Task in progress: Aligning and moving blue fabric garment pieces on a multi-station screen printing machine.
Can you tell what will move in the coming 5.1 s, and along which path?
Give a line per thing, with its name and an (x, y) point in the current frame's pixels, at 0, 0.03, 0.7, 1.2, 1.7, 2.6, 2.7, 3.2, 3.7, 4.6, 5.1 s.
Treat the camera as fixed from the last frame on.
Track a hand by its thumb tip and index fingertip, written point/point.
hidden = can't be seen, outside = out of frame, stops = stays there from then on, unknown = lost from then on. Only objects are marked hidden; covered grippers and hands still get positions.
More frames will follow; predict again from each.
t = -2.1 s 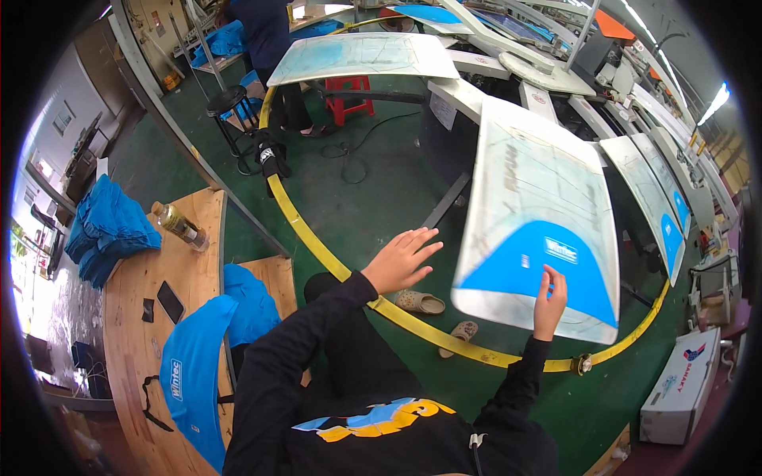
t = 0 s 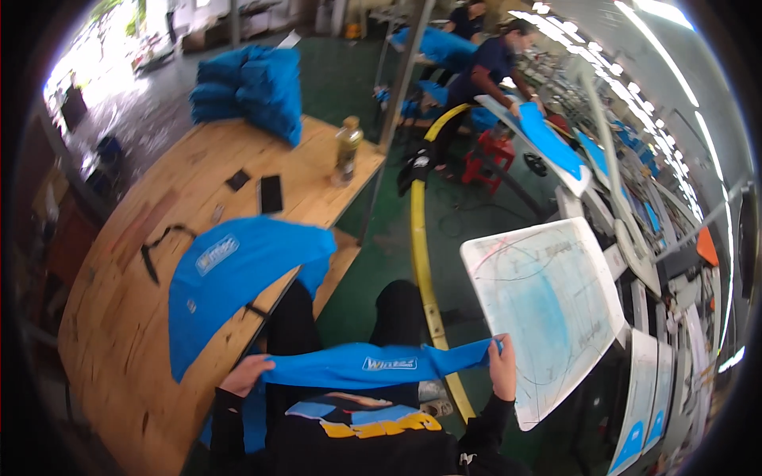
blue Wintec fabric panel: (379, 365) (372, 373) (294, 335) (203, 217) (236, 265) (241, 257) stops
left hand: (273, 360)/(278, 357) (260, 360)/(266, 355) (198, 335)/(209, 324) (107, 294)/(115, 281) (167, 334)/(172, 335) (219, 257)/(207, 242) (218, 257)/(204, 244) (268, 279)/(252, 255) (312, 258)/(299, 230) (333, 252)/(323, 214) (274, 211)/(252, 179)
right hand: (496, 340)/(497, 340) (495, 339)/(495, 339) (460, 299)/(459, 307) (347, 153)/(339, 157) (323, 213)/(325, 219) (371, 313)/(377, 305) (372, 324)/(377, 316) (379, 325)/(383, 315) (381, 322)/(384, 313) stops

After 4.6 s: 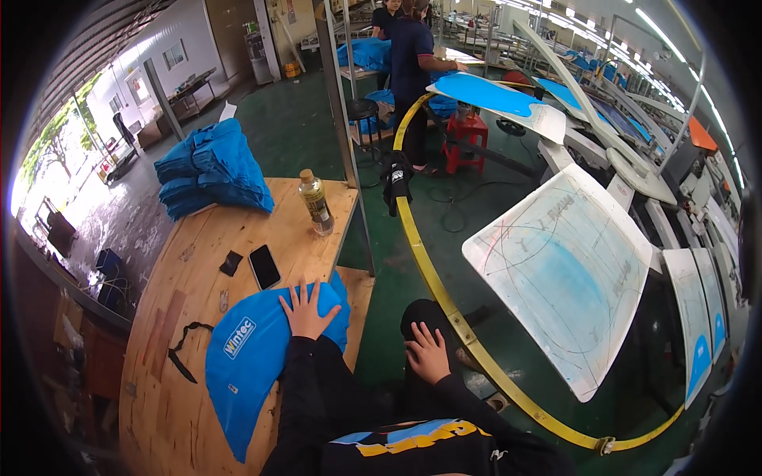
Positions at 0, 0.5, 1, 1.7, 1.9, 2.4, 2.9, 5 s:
blue Wintec fabric panel: (699, 363) (699, 363) (699, 363) (699, 363) (699, 363) (699, 363) (567, 286) (578, 267)
left hand: (338, 307)/(314, 276) (264, 297)/(233, 276) (241, 347)/(221, 339) (251, 324)/(229, 310) (273, 275)/(254, 263) (462, 236)/(454, 208) (499, 252)/(500, 242) (509, 257)/(509, 251)
right hand: (410, 353)/(410, 344) (412, 349)/(411, 341) (413, 350)/(411, 342) (413, 352)/(411, 342) (425, 357)/(420, 346) (587, 351)/(602, 344) (600, 351)/(605, 355) (558, 308)/(565, 308)

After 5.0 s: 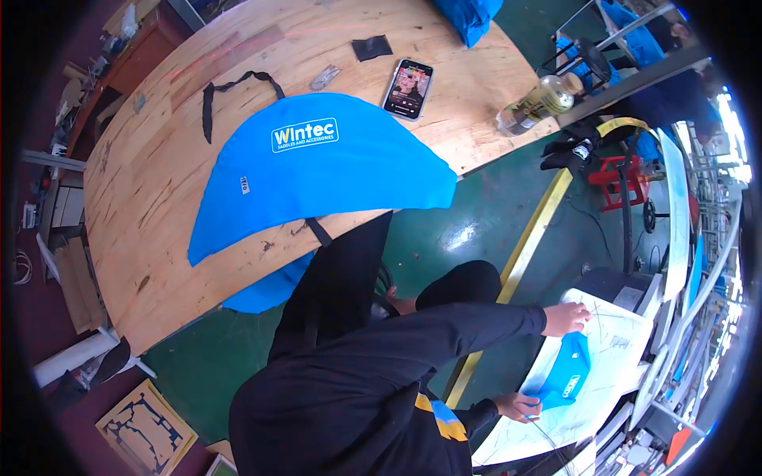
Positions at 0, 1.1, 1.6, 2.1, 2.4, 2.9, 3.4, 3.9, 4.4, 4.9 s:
blue Wintec fabric panel: (567, 372) (344, 334) (299, 146) (314, 151) (293, 181) (267, 119) (309, 150) stops
left hand: (573, 336)/(578, 333) (181, 236)/(203, 228) (161, 202)/(179, 196) (186, 205)/(205, 201) (136, 219)/(151, 206) (122, 206)/(138, 189) (188, 220)/(205, 217) (185, 222)/(192, 229) (266, 186)/(264, 169) (257, 144)/(249, 121)
right hand: (540, 403)/(541, 406) (531, 287)/(516, 270) (504, 151)/(488, 144) (471, 146)/(463, 149) (515, 140)/(499, 135) (491, 85)/(474, 82) (451, 149)/(450, 148) (454, 169)/(466, 161) (393, 156)/(401, 145) (336, 154)/(344, 124)

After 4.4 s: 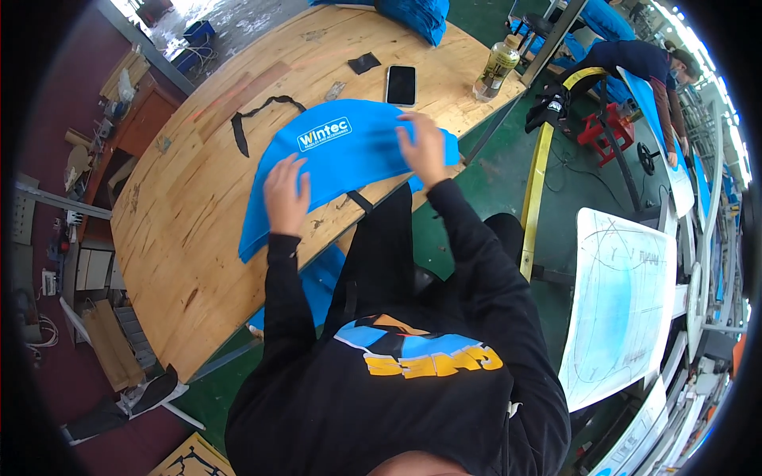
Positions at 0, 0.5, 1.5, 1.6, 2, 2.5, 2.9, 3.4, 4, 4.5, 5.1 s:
blue Wintec fabric panel: hidden hidden (663, 465) (663, 465) (663, 465) (663, 465) (663, 465) (663, 465) (657, 340) (675, 334) (583, 318)
left hand: (302, 175)/(298, 162) (282, 153)/(271, 137) (420, 151)/(420, 121) (428, 158)/(428, 126) (422, 164)/(431, 129) (433, 167)/(441, 131) (550, 223)/(572, 203) (592, 304)/(614, 298) (594, 240)/(604, 229) (612, 250)/(610, 240) (429, 244)/(438, 234)
right hand: (400, 129)/(404, 119) (353, 143)/(355, 119) (470, 235)/(480, 220) (477, 243)/(487, 229) (481, 245)/(489, 232) (489, 245)/(491, 234) (586, 307)/(584, 293) (587, 401)/(595, 401) (567, 388)/(575, 393) (621, 335)/(620, 339) (580, 308)/(583, 313)

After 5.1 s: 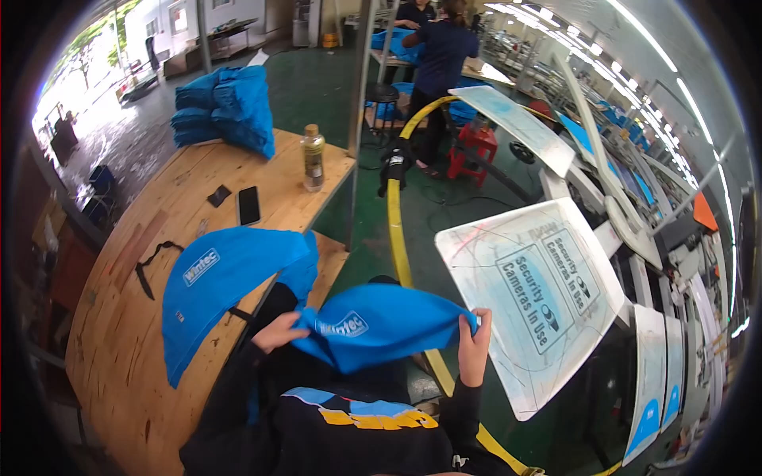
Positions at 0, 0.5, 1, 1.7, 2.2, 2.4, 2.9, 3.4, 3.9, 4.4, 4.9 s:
blue Wintec fabric panel: (379, 324) (277, 328) (284, 344) (201, 278) (212, 279) stops
left hand: (311, 332)/(317, 321) (195, 332)/(207, 324) (185, 353)/(188, 345) (146, 347)/(149, 342) (168, 350)/(170, 353) (171, 366)/(169, 369) (193, 299)/(181, 286) (194, 313)/(177, 302) (229, 285)/(223, 271) (337, 445)/(389, 433) (227, 347)/outside
right hand: (464, 317)/(471, 319) (417, 290)/(415, 282) (434, 292)/(422, 287) (292, 215)/(291, 216) (298, 231)/(302, 233) (292, 235)/(302, 243) (332, 251)/(337, 251) (331, 304)/(334, 300) stops

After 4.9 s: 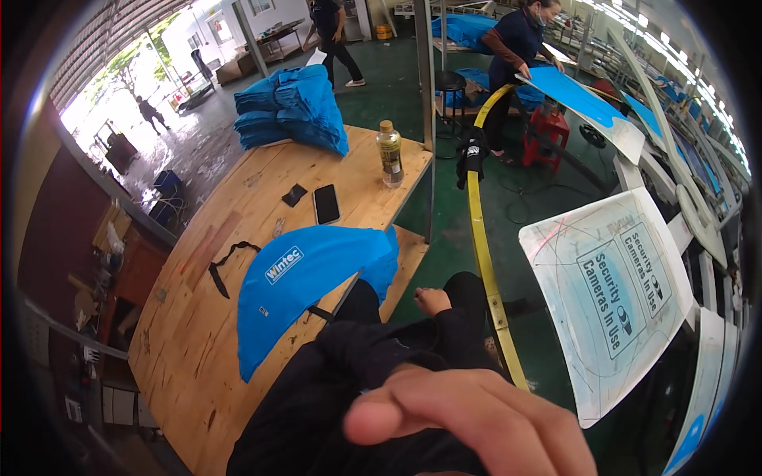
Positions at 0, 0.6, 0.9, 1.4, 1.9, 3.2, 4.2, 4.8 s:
blue Wintec fabric panel: hidden hidden hidden hidden hidden hidden (593, 304) (541, 263)
left hand: (349, 418)/outside (462, 426)/outside (433, 419)/outside (378, 441)/outside (385, 461)/(428, 444) (554, 410)/(551, 420) (552, 248)/(552, 234) (545, 244)/(546, 236)

